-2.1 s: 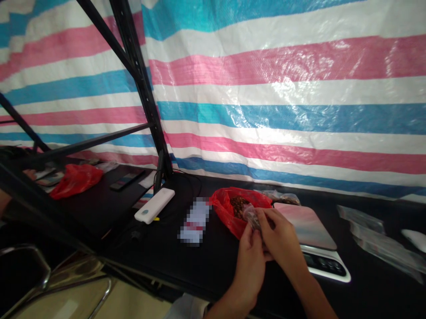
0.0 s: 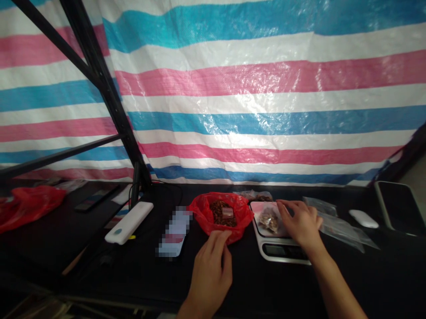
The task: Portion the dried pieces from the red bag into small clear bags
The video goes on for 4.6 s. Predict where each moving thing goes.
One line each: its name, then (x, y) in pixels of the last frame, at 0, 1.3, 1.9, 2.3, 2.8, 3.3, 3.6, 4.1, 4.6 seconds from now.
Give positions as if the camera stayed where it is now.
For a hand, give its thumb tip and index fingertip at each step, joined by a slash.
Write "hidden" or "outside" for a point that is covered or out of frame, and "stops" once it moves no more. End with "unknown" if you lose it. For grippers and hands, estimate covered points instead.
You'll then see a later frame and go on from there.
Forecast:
small clear zip bag: (270, 221) (229, 222) (223, 222) (224, 222) (224, 221) (230, 224) (281, 194) (254, 192) (252, 190)
left hand: (223, 247)/(235, 235) (223, 212)/(228, 212) (215, 210)/(220, 216) (218, 210)/(222, 214) (222, 211)/(225, 216) (224, 213)/(228, 217) (215, 215)/(224, 214) (212, 216)/(222, 219) (214, 225)/(220, 221)
right hand: (277, 205)/(276, 202) (235, 212)/(237, 201) (228, 210)/(233, 195) (226, 208)/(233, 194) (224, 212)/(228, 197) (230, 211)/(236, 197) (285, 183)/(291, 178) (259, 189)/(256, 193) (251, 199)/(246, 197)

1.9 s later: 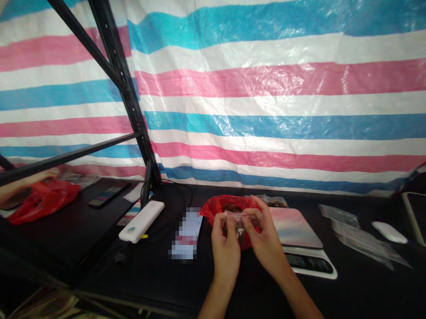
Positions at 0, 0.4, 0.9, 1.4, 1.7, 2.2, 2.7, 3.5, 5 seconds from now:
small clear zip bag: (238, 226) (239, 226) (240, 225) (247, 228) (301, 200) (267, 196) stops
small clear zip bag: hidden hidden hidden hidden hidden hidden hidden (335, 222) (223, 245)
left hand: (232, 213)/(236, 220) (235, 213)/(238, 218) (239, 215)/(242, 220) (242, 217)/(245, 221) (231, 219)/(240, 218) (228, 219)/(238, 223) (227, 229)/(234, 225) (220, 234)/(229, 232) (238, 245)/(238, 234)
right hand: (244, 214)/(249, 198) (243, 212)/(249, 198) (241, 216)/(244, 200) (248, 215)/(253, 201) (308, 189)/(314, 184) (273, 194)/(269, 197) (267, 204)/(260, 201) (331, 224)/(328, 211) (225, 232)/(231, 249)

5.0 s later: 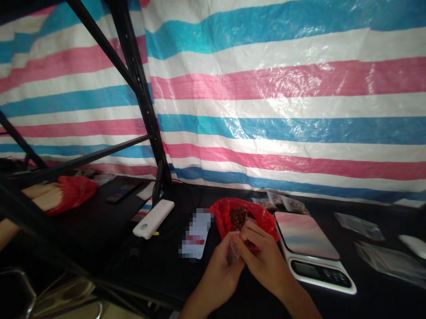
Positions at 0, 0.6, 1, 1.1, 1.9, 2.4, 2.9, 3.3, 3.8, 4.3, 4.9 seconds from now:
small clear zip bag: (233, 249) (224, 237) (224, 232) (222, 232) (227, 229) (233, 229) (237, 235) (232, 233) (232, 231) (229, 235) (225, 232)
small clear scoop cup: (250, 222) (250, 224) (245, 233) (244, 232) (245, 226) (248, 221) (242, 232) (247, 220) (247, 226) (253, 231) (246, 231)
left hand: (248, 250)/(249, 238) (230, 237)/(228, 241) (235, 241)/(231, 221) (235, 241)/(231, 219) (237, 224)/(235, 225) (239, 228)/(239, 224) (241, 235)/(240, 227) (237, 230)/(235, 228) (236, 238)/(236, 232) (232, 237)/(232, 234) (233, 233)/(231, 231)
right hand: (236, 236)/(242, 253) (254, 228)/(244, 220) (251, 236)/(236, 228) (249, 234)/(236, 226) (247, 232)/(239, 219) (253, 227)/(248, 214) (255, 238)/(235, 227) (256, 228)/(241, 214) (254, 229)/(240, 218) (265, 238)/(246, 229) (253, 236)/(241, 224)

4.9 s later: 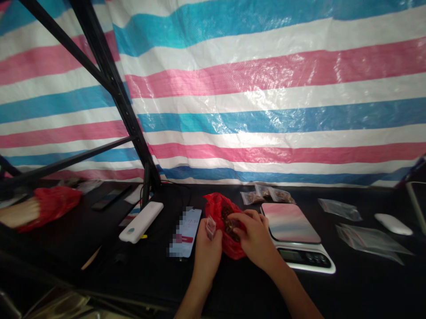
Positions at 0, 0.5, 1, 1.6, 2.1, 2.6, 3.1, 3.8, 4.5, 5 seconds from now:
small clear zip bag: (211, 228) (218, 232) (220, 236) (223, 242) (212, 238) (221, 241) (206, 232) (207, 228) (214, 227) (219, 229)
small clear scoop cup: (233, 225) (222, 225) (235, 215) (240, 232) (242, 228) (234, 231) (241, 234) (234, 224) (233, 218) (223, 223)
red plastic bag of dried pieces: (228, 222) (228, 222) (228, 222) (228, 222) (228, 222) (228, 222) (233, 228) (234, 226) (238, 228) (238, 228)
right hand: (240, 229)/(228, 219) (232, 229)/(213, 224) (244, 219)/(229, 210) (249, 235)/(231, 228) (244, 233)/(237, 224) (236, 233)/(233, 226) (245, 239)/(234, 235) (240, 231)/(226, 219) (237, 221)/(231, 209) (237, 232)/(213, 223)

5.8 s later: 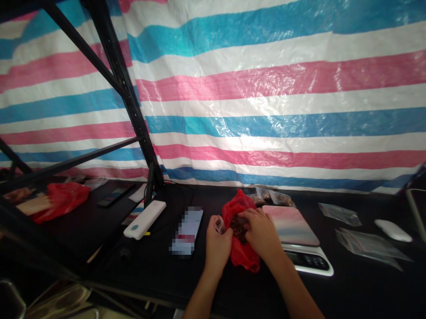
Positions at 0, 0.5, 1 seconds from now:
small clear scoop cup: (242, 224) (234, 216) (227, 220)
left hand: (230, 229)/(226, 225) (227, 220)/(223, 221) (227, 223)/(227, 221)
right hand: (252, 228)/(237, 216) (240, 222)/(233, 211) (238, 224)/(222, 213)

